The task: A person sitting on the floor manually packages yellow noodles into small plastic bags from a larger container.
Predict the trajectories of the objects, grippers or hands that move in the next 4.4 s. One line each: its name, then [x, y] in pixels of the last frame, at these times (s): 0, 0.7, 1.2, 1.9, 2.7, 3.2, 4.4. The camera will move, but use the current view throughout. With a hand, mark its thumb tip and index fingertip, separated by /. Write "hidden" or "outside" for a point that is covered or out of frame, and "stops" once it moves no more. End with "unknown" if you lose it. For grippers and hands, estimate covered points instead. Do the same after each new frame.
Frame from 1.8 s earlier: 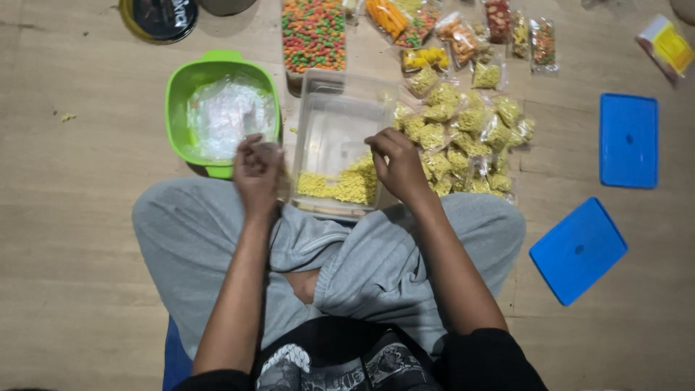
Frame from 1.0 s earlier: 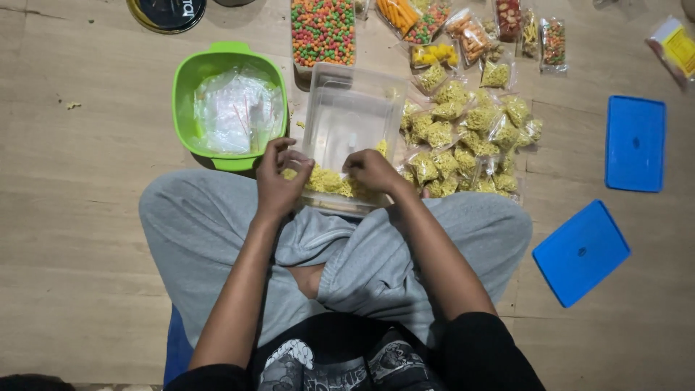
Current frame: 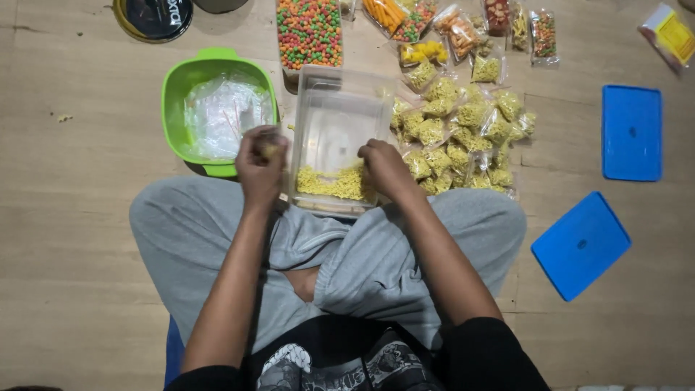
small clear zip bag for noodles: [269, 150] [300, 172] [301, 166] [280, 167] [315, 178] [294, 168] [288, 163]
small clear plastic scoop: [353, 166] [335, 174] [351, 147] [319, 179] [327, 165] [330, 167] [347, 142]
left hand: [285, 142]/[270, 127] [315, 173]/[301, 155] [317, 163]/[307, 141] [293, 154]/[283, 140] [329, 182]/[324, 151] [310, 164]/[298, 141] [303, 157]/[293, 142]
right hand: [365, 160]/[359, 159] [348, 167]/[341, 167] [373, 143]/[362, 139] [327, 178]/[320, 178] [346, 161]/[337, 160] [335, 163]/[328, 158] [369, 136]/[358, 133]

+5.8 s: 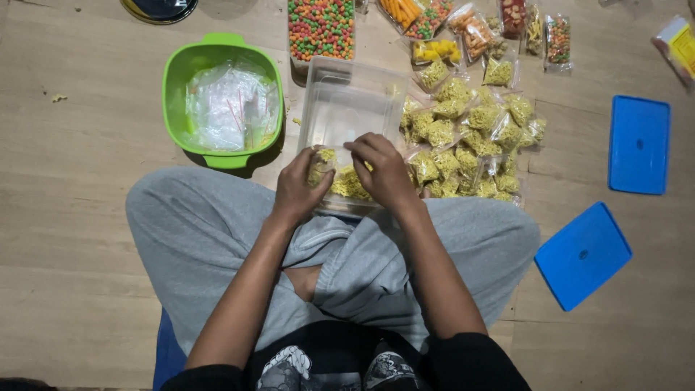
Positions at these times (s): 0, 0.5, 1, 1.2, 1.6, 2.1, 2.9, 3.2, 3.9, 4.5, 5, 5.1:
small clear zip bag for noodles: [319, 169] [308, 159] [306, 167] [309, 167] [314, 170] [325, 171] [325, 173] [329, 180] [312, 164] [311, 167] [329, 176] [330, 177]
small clear plastic scoop: [333, 154] [352, 154] [338, 171] [332, 177] [342, 173] [346, 154] [345, 163] [344, 167] [364, 157] [357, 160] [350, 163] [340, 165]
left hand: [335, 173]/[325, 149] [319, 160]/[307, 131] [322, 166]/[314, 143] [322, 164]/[312, 139] [330, 170]/[323, 147] [342, 179]/[334, 154] [340, 178]/[334, 148] [345, 185]/[338, 153] [326, 162]/[317, 138] [330, 166]/[318, 146] [340, 181]/[337, 155] [341, 181]/[337, 155]
right hand: [355, 155]/[343, 149] [368, 154]/[361, 150] [327, 177]/[321, 176] [342, 175]/[335, 176] [358, 168]/[348, 167] [366, 149]/[353, 146] [342, 178]/[338, 178] [369, 158]/[358, 156] [382, 151]/[371, 150] [341, 177]/[335, 178] [370, 155]/[359, 154] [364, 163]/[350, 160]

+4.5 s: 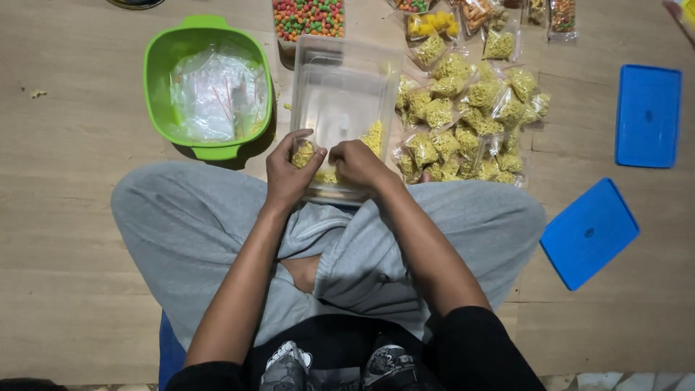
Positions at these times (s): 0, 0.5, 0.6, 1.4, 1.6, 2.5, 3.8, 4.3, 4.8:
small clear zip bag for noodles: [303, 153] [323, 162] [324, 162] [303, 146] [307, 152] [312, 156] [328, 163] [328, 163] [331, 169]
small clear plastic scoop: [351, 143] [344, 147] [333, 149] [336, 159] [335, 167] [333, 131] hidden hidden hidden
left hand: [323, 151]/[309, 130] [335, 166]/[330, 139] [336, 166]/[330, 139] [322, 146]/[312, 123] [326, 152]/[313, 126] [328, 149]/[323, 142] [319, 142]/[319, 140] [314, 143]/[317, 141] [321, 151]/[323, 151]
right hand: [337, 162]/[331, 164] [365, 137]/[354, 137] [359, 146]/[344, 143] [350, 159]/[343, 158] [346, 162]/[338, 162] [344, 139]/[345, 136] [339, 152]/[336, 129] [338, 151]/[339, 130] [331, 153]/[332, 151]

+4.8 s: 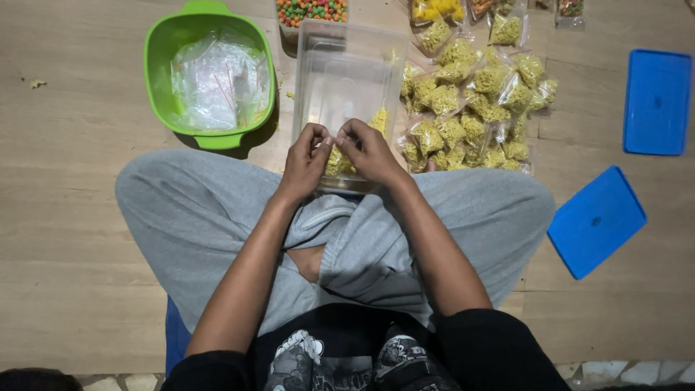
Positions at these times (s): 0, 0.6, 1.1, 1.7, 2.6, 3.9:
small clear zip bag for noodles: [337, 156] [332, 155] [448, 98] [507, 31] stops
small clear zip bag for noodles: hidden hidden hidden hidden [308, 108] [343, 133]
left hand: [326, 139]/[329, 139] [320, 137]/[319, 140] [264, 93]/[267, 87] [234, 107]/[226, 88] [305, 115]/[313, 97] [349, 141]/[361, 94]
right hand: [337, 141]/[337, 139] [337, 145]/[344, 146] [433, 102]/[447, 108] [386, 139]/[396, 133] [345, 124]/[339, 108] [352, 139]/[361, 145]

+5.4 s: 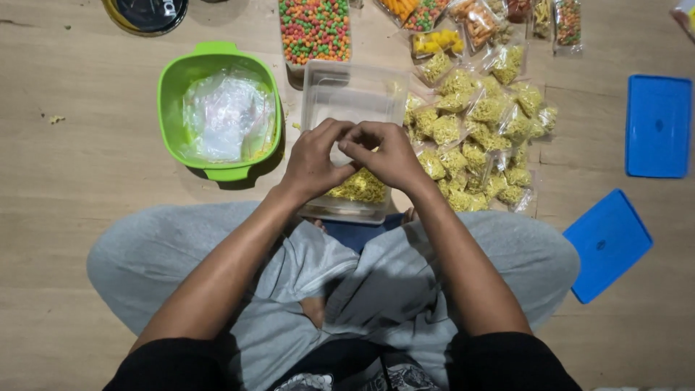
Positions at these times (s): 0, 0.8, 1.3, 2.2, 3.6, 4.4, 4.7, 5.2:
small clear zip bag for noodles: [343, 153] [333, 154] [302, 133] [310, 145] [320, 147] [337, 163] [320, 147] [320, 153]
small clear plastic scoop: hidden hidden [347, 175] [349, 177] [358, 150] [363, 152] [370, 136] [346, 181]
left hand: [358, 161]/[357, 127] [351, 161]/[347, 142] [320, 135]/[310, 121] [322, 152]/[311, 132] [341, 142]/[328, 134] [346, 175]/[341, 157] [338, 144]/[326, 132] [340, 146]/[326, 141]
right hand: [344, 146]/[342, 144] [342, 145]/[338, 151] [352, 170]/[349, 157] [359, 177]/[357, 176] [380, 149]/[373, 148] [388, 140]/[378, 141] [392, 126]/[381, 126] [360, 188]/[355, 180]

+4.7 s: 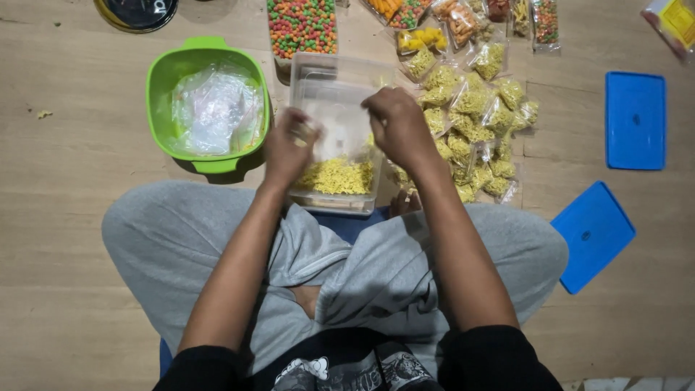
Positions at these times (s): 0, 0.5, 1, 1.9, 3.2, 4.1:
small clear zip bag for noodles: [303, 135] [303, 140] [318, 154] [281, 126] [292, 132] [293, 127]
small clear plastic scoop: [352, 122] [332, 173] [341, 146] [331, 175] [327, 172] [353, 126]
left hand: [321, 131]/[308, 120] [323, 133]/[309, 128] [325, 165]/[318, 147] [300, 113]/[287, 114] [313, 121]/[301, 120] [315, 121]/[301, 114]
right hand: [372, 111]/[362, 112] [346, 180]/[341, 172] [365, 131]/[356, 133] [341, 169]/[335, 168] [339, 167]/[330, 165] [373, 123]/[364, 121]

